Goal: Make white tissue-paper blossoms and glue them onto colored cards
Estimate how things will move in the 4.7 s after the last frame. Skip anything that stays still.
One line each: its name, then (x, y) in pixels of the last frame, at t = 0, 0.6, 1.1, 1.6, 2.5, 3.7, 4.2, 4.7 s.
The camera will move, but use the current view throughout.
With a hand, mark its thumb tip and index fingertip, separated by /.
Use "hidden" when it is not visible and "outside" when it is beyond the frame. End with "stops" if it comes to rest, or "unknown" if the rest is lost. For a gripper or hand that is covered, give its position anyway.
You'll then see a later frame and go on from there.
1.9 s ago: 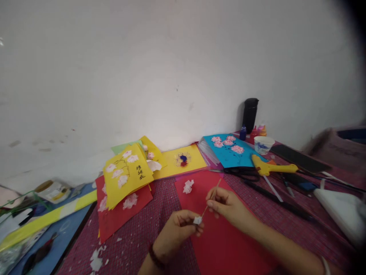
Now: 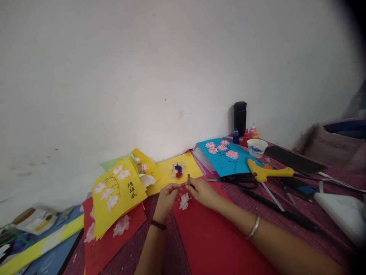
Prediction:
thin wooden stick: (189, 181) (186, 186) (188, 178) (188, 171) (217, 201) (216, 207) (217, 203) (218, 224)
yellow card with blossoms and calligraphy: (117, 194) (117, 194) (117, 194) (117, 194) (117, 194) (117, 194) (114, 190) (95, 187)
left hand: (179, 192)/(181, 189) (183, 198)/(190, 192) (177, 193)/(180, 187) (151, 181)/(159, 187) (162, 185)/(138, 170) (156, 228)/(158, 221) (134, 196)/(141, 183) (72, 192)/(78, 183)
right hand: (188, 186)/(188, 189) (186, 189)/(186, 193) (187, 183)/(186, 187) (190, 177)/(187, 178) (223, 212)/(212, 206) (224, 216)/(211, 211) (225, 216)/(213, 211) (204, 200)/(187, 196)

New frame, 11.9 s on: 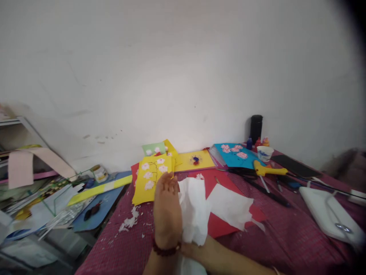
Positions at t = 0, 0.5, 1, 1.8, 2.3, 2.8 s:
torn white tissue sheet: (194, 209) (196, 176) (179, 139) (177, 146) (180, 151) (180, 151)
folded white tissue sheet: (179, 201) (179, 201) (179, 201) (179, 201) (188, 223) (177, 205)
ragged white tissue piece: (231, 206) (231, 206) (231, 206) (231, 206) (232, 215) (219, 201)
right hand: (182, 257)/(168, 227) (191, 186)/(186, 188) (184, 143)/(183, 144) (205, 148)/(200, 148) (233, 194)/(222, 185) (235, 199)/(229, 201)

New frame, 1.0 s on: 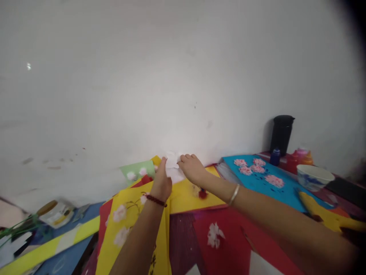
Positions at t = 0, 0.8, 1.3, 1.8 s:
torn white tissue sheet: (173, 167) (171, 177) (178, 192) (178, 192)
folded white tissue sheet: (193, 270) (193, 270) outside outside
ragged white tissue piece: (264, 265) (264, 265) outside outside
left hand: (171, 159)/(173, 157) (177, 188)/(181, 183) outside outside
right hand: (182, 168)/(180, 168) (219, 178)/(209, 175) outside outside

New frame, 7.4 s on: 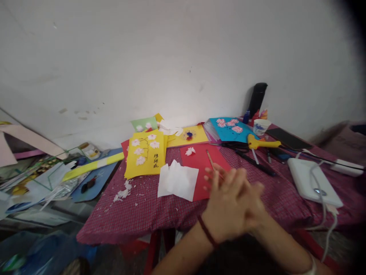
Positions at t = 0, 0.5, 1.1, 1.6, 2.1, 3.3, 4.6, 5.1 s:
thin wooden stick: (210, 160) (210, 160) (210, 160) (210, 160) (210, 160) (211, 147) (191, 146) (198, 143)
ragged white tissue piece: hidden hidden hidden (234, 184) (244, 180) hidden (259, 176) (259, 176)
small white tissue petal: hidden hidden hidden hidden hidden (172, 151) (183, 156) (185, 154)
left hand: (263, 214)/(253, 177) (257, 216)/(245, 177) (225, 190)/(215, 168) (121, 188)/(119, 187) (123, 186)/(121, 189) (173, 149)/(173, 152) (187, 159)/(185, 159) (184, 152)/(186, 156)
right hand: (229, 178)/(212, 182) (224, 183)/(211, 173) (215, 181)/(202, 180) (227, 172)/(226, 171) (232, 169)/(231, 168) (215, 151)/(209, 151) (196, 154)/(190, 152) (198, 149)/(195, 152)

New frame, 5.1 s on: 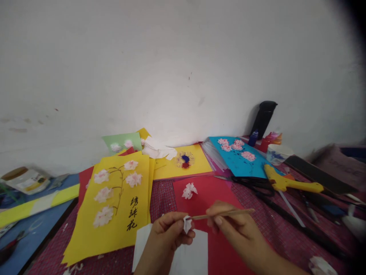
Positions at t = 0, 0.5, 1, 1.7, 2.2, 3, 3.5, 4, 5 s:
thin wooden stick: (221, 215) (218, 219) (211, 203) (198, 178) (196, 179) (216, 191) (221, 206) (229, 228) (241, 228)
small white tissue petal: hidden hidden hidden hidden hidden hidden hidden outside (204, 239)
left hand: (185, 219)/(188, 219) (192, 225)/(193, 224) (194, 215)/(195, 224) (192, 187)/(192, 192) (192, 187)/(196, 189) (179, 220)/(187, 210) outside outside (208, 244)/(205, 256)
right hand: (215, 217)/(208, 221) (208, 219)/(212, 230) (206, 205)/(207, 216) (198, 181)/(196, 185) (196, 182)/(195, 185) (211, 197)/(203, 195) unknown

